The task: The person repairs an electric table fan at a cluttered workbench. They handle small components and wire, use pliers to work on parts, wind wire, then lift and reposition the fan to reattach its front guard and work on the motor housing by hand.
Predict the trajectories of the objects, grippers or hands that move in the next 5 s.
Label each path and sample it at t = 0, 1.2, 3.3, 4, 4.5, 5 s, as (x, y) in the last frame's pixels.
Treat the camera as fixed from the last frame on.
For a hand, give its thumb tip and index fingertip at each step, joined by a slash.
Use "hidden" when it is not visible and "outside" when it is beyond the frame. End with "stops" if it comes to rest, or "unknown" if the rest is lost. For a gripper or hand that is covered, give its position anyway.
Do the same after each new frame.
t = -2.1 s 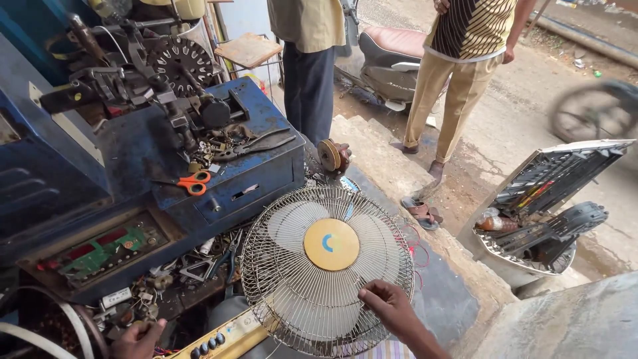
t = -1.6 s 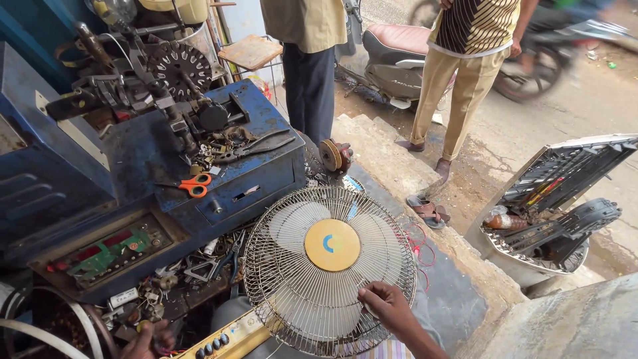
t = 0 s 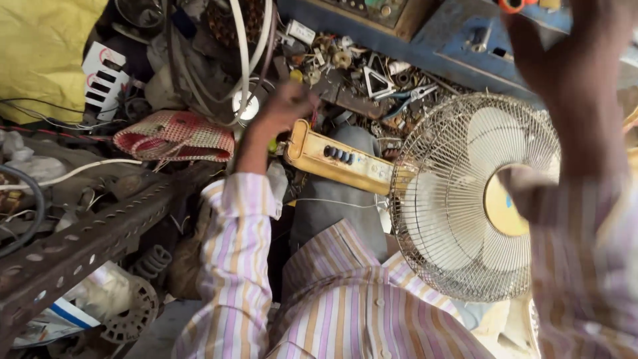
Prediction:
cream electric table fan with wire guard: (483, 194) (491, 226) outside outside outside (577, 311)
left hand: (313, 100)/(309, 99) (411, 176)/(397, 178) (620, 211)/(629, 214) (576, 315)/(606, 243) outside/(550, 259) (477, 308)/(444, 223)
right hand: (515, 36)/outside (571, 273)/(537, 257) outside outside outside (589, 211)/(587, 165)

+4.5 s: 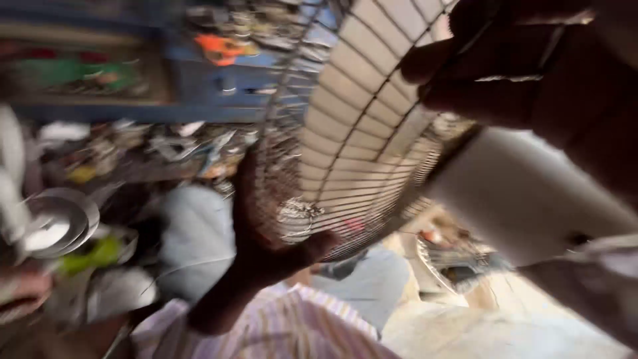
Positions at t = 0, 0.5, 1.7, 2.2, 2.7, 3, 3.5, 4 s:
cream electric table fan with wire guard: (399, 140) (300, 157) (266, 141) (282, 136) (289, 145) (293, 137) (300, 141) (329, 131)
left hand: (331, 226)/(261, 142) (267, 224)/(207, 173) (290, 175)/(257, 135) (339, 167)/(314, 99) (326, 172)/(305, 97) (308, 174)/(301, 104) (322, 180)/(313, 88) (344, 154)/(372, 96)
right hand: outside/(458, 1) (246, 81)/(228, 43) (355, 160)/(352, 89) (346, 161)/(368, 92) (363, 166)/(368, 107) (342, 167)/(338, 121) (332, 165)/(323, 131) (336, 165)/(335, 143)

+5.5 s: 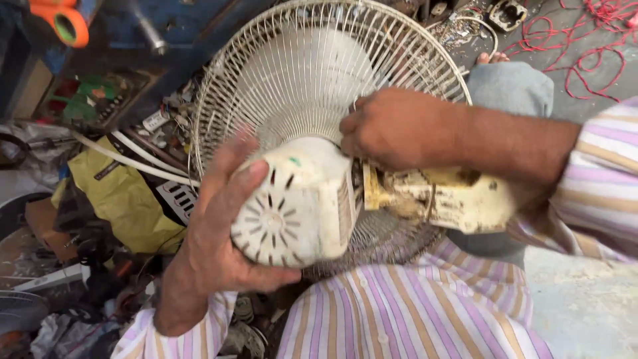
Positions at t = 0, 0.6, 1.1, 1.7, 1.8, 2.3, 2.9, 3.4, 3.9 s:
cream electric table fan with wire guard: (324, 165) (317, 195) (316, 202) (313, 204) (311, 206) (311, 208) (311, 201) (320, 199) (333, 184)
left hand: (300, 288)/(265, 167) (357, 223)/(260, 223) (357, 220)/(262, 251) (356, 221)/(257, 247) (356, 221)/(257, 239) (366, 229)/(259, 251) (358, 215)/(261, 242) (336, 238)/(274, 213) (336, 265)/(263, 213)
right hand: (368, 155)/(366, 148) (364, 173)/(357, 167) (366, 176)/(356, 174) (357, 211)/(363, 168) (367, 249)/(349, 171) (368, 240)/(350, 172) (362, 235)/(347, 177) (381, 221)/(369, 183) (378, 222)/(375, 176)

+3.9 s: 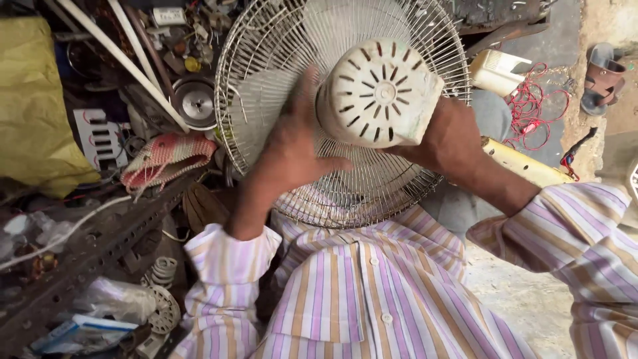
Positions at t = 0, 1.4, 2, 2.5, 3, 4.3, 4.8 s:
cream electric table fan with wire guard: (354, 102) (330, 131) (330, 128) (331, 107) (329, 97) (367, 118) (367, 118)
left hand: (352, 158)/(312, 76) (221, 144)/(221, 123) (248, 154)/(260, 144) (179, 195)/(199, 176) (237, 179)/(218, 137) unknown
right hand: (382, 148)/(394, 106) (358, 204)/(338, 71) (323, 183)/(324, 96) (410, 185)/(418, 70) (425, 149)/(449, 108) (356, 237)/(367, 191) (341, 249)/(348, 233)

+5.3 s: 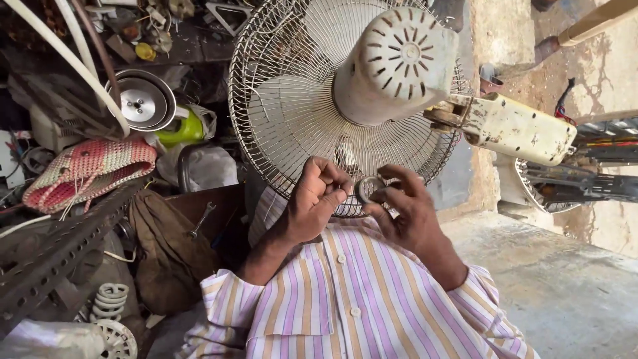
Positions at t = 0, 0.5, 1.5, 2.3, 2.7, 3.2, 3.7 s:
roll of black electrical tape: (371, 189) (419, 158) (343, 146) (396, 170) (384, 201) (368, 202) (337, 189)
left hand: (340, 191)/(334, 175) (307, 120)/(293, 115) (310, 33)/(304, 18) (327, 173)/(323, 134) (339, 154)/(311, 110) (372, 224)/(364, 208) (362, 204)/(350, 193)
right hand: (363, 212)/(371, 195) (398, 161)/(415, 155) (319, 156)/(332, 153) (384, 178)/(392, 155) (389, 199)/(386, 200) (395, 176)/(378, 169) (412, 171)/(411, 157)

